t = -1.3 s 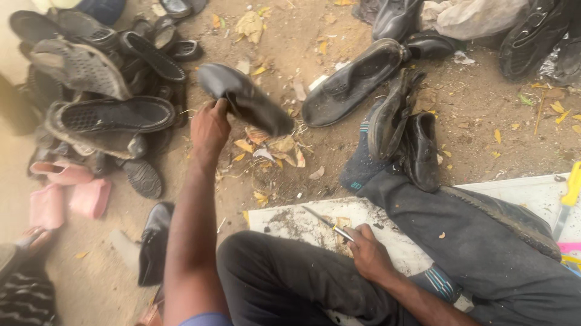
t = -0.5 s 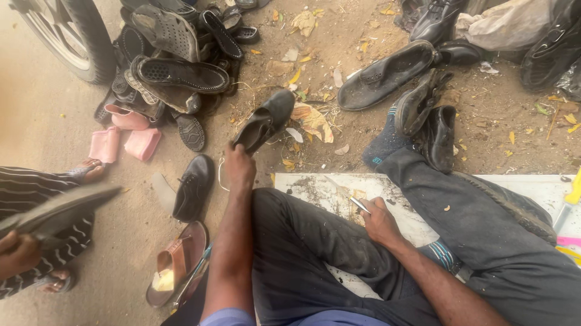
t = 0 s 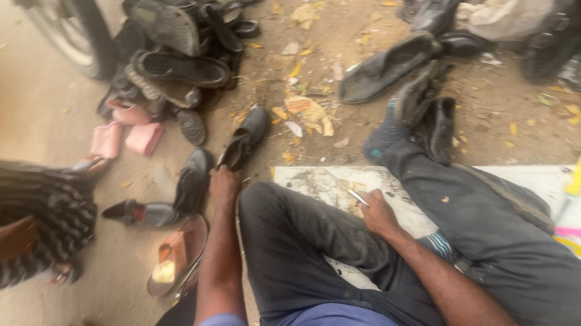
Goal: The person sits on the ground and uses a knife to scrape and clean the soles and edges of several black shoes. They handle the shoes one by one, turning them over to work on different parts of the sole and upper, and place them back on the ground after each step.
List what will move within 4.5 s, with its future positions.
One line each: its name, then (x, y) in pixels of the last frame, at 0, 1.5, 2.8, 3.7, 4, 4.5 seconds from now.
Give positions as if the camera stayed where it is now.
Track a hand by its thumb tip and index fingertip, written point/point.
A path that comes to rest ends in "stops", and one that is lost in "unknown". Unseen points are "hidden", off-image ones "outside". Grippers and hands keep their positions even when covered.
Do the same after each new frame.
knife with yellow handle: (354, 195) (480, 141) (425, 163) (423, 167) (424, 165) (409, 172)
dusty worn black shoe: (418, 93) (409, 72) (344, 144) (345, 146) (341, 147) (352, 159)
left hand: (239, 171)/(227, 169) (413, 104)/(403, 104) (347, 146)/(346, 129) (339, 149)/(351, 139) (334, 149)/(345, 133) (367, 167)/(360, 162)
right hand: (361, 204)/(358, 194) (472, 164)/(475, 150) (424, 183)/(425, 169) (424, 187)/(425, 174) (425, 188)/(427, 173) (413, 192)/(413, 179)

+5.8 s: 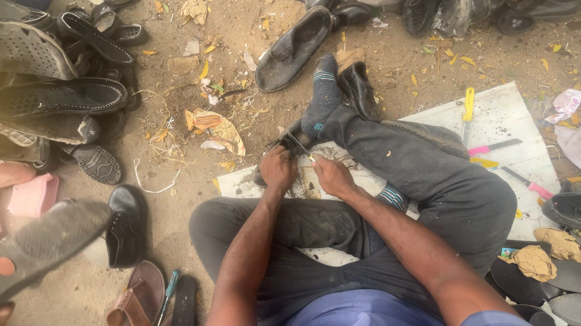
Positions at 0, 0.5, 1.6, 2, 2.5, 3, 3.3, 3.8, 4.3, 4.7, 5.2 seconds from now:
knife with yellow handle: (309, 155) (314, 164) (303, 176) (298, 186) (295, 200) (316, 186) (319, 183) (328, 206) (326, 217) (321, 213) (315, 202)
dusty worn black shoe: (288, 147) (285, 147) (287, 146) (287, 145) (293, 150) (306, 149) (311, 154) (318, 156) (321, 167) (323, 162) (336, 156)
left hand: (296, 155)/(294, 154) (297, 156)/(292, 160) (293, 150)/(292, 150) (292, 149)/(289, 149) (289, 163)/(284, 157) (312, 170)/(305, 171) (318, 165)/(309, 173) (326, 161)/(326, 166) (320, 159)/(323, 159) (315, 154)/(321, 153) (337, 167)/(341, 163)
right hand: (314, 163)/(315, 161) (318, 171)/(322, 174) (309, 175)/(300, 183) (302, 188)/(300, 197) (299, 206)/(301, 219) (315, 188)/(309, 196) (322, 192)/(322, 202) (332, 214)/(331, 217) (331, 228)/(329, 236) (323, 214)/(316, 221) (314, 198)/(308, 204)

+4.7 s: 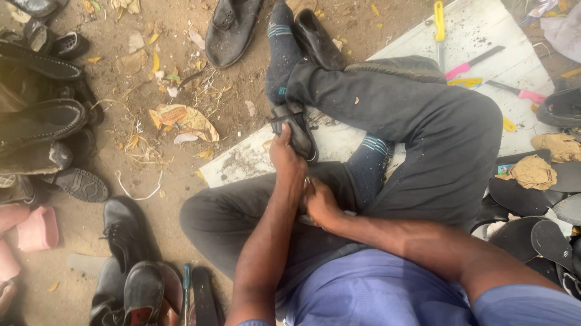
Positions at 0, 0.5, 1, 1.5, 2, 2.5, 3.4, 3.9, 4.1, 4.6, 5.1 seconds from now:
knife with yellow handle: (307, 182) (298, 173) (319, 169) (322, 134) (304, 135) (299, 146) (297, 147) (300, 140) (303, 139) (296, 140) (293, 148)
dusty worn black shoe: (294, 131) (304, 122) (294, 122) (260, 129) (246, 137) (245, 135) (254, 129) (259, 127) (258, 135) (262, 133) (264, 132)
left hand: (283, 125)/(289, 123) (307, 133)/(311, 128) (300, 154)/(303, 148) (300, 127)/(293, 125) (284, 119)/(279, 116) (278, 116)/(275, 116) (273, 126)/(267, 127) (257, 135)/(249, 119) (219, 138)/(217, 132) (276, 148)/(266, 146) (277, 143)/(271, 143)
right hand: (308, 183)/(304, 191) (296, 169)/(291, 177) (326, 175)/(326, 184) (325, 140)/(330, 139) (308, 143)/(313, 142) (298, 151)/(304, 152) (303, 159)/(307, 158) (305, 153)/(309, 153) (305, 150)/(307, 149) (300, 149)/(301, 152) (292, 152)/(298, 155)

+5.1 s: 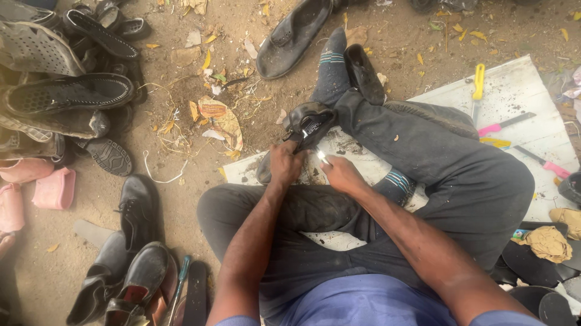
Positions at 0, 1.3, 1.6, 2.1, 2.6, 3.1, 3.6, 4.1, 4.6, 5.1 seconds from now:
knife with yellow handle: (322, 158) (326, 165) (332, 165) (334, 173) (333, 175) (333, 183) (316, 188) (310, 198) (309, 138) (308, 163)
dusty worn black shoe: (301, 136) (314, 134) (315, 128) (317, 126) (318, 122) (319, 121) (308, 124) (292, 122) (289, 125) (281, 134)
left hand: (310, 149)/(304, 148) (315, 150)/(310, 153) (330, 150)/(323, 147) (325, 145)/(320, 146) (327, 140)/(324, 146) (327, 142)/(325, 147) (304, 126)/(308, 129) (304, 130)/(291, 125) (295, 137)/(283, 130) (287, 139)/(278, 130)
right hand: (321, 161)/(325, 165) (326, 171)/(329, 173) (332, 170)/(333, 168) (334, 179)/(336, 182) (335, 180)/(337, 191) (335, 188)/(335, 199) (314, 199)/(316, 206) (311, 207)/(312, 211) (314, 151)/(314, 141) (315, 172)/(311, 165)

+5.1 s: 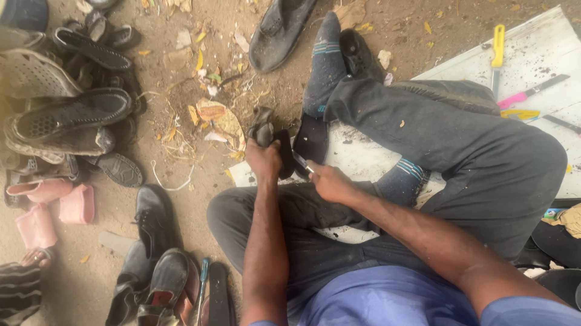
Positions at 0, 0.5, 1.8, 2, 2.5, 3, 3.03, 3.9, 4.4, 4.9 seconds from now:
knife with yellow handle: (303, 163) (300, 163) (311, 156) (319, 173) (314, 171) (324, 141) (324, 140) (309, 133) stops
dusty worn black shoe: (270, 139) (203, 164) (276, 132) (271, 140) hidden hidden hidden hidden hidden hidden
black sole with white stitching: (311, 143) (311, 143) (311, 143) (311, 143) (311, 143) (307, 138) (307, 138) (292, 147) (291, 154) (291, 163)
pair of small black shoes: hidden hidden hidden hidden hidden (185, 98) (185, 98) (174, 91) (161, 126) (65, 321)
left hand: (278, 142)/(267, 134) (226, 165)/(207, 160) (293, 134)/(284, 129) (275, 140)/(262, 132) (490, 247)/(494, 209) (298, 145)/(297, 155) (297, 144)/(299, 152) (197, 84)/(191, 81) (167, 142)/(165, 137) (83, 303)/(81, 305)
right hand: (311, 171)/(307, 164) (315, 181)/(310, 171) (324, 166)/(316, 150) (333, 181)/(327, 171) (335, 170)/(334, 160) (333, 152)/(332, 142) (333, 152)/(332, 142) (317, 144)/(317, 132) (312, 147)/(313, 138) (309, 153)/(316, 145)

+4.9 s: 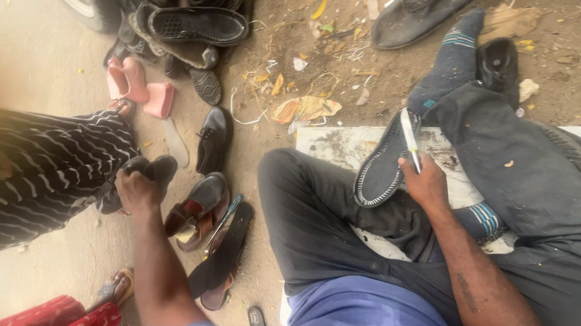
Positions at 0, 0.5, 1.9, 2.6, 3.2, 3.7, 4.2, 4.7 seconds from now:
knife with yellow handle: (411, 145) (417, 172) (461, 142) (456, 147) (456, 168) (432, 179) (398, 154) (399, 166)
black sole with white stitching: (386, 161) (387, 181) hidden hidden hidden hidden hidden hidden
large dusty black loafer: (418, 18) (418, 18) outside (330, 96) (350, 120) (387, 133) (398, 134) (396, 136)
left hand: (148, 173)/(146, 174) (367, 143)/(360, 138) (487, 0)/outside (352, 68)/(333, 76) (346, 137)/(345, 133) (393, 155)/(387, 153) (388, 163)/(389, 159) (390, 163)/(388, 161)
right hand: (402, 161)/(412, 157) (402, 185)/(401, 178) (448, 158)/(445, 153) (447, 164)/(444, 160) (442, 188)/(447, 182) (431, 196)/(434, 193) (401, 176)/(408, 170) (404, 189)/(413, 177)

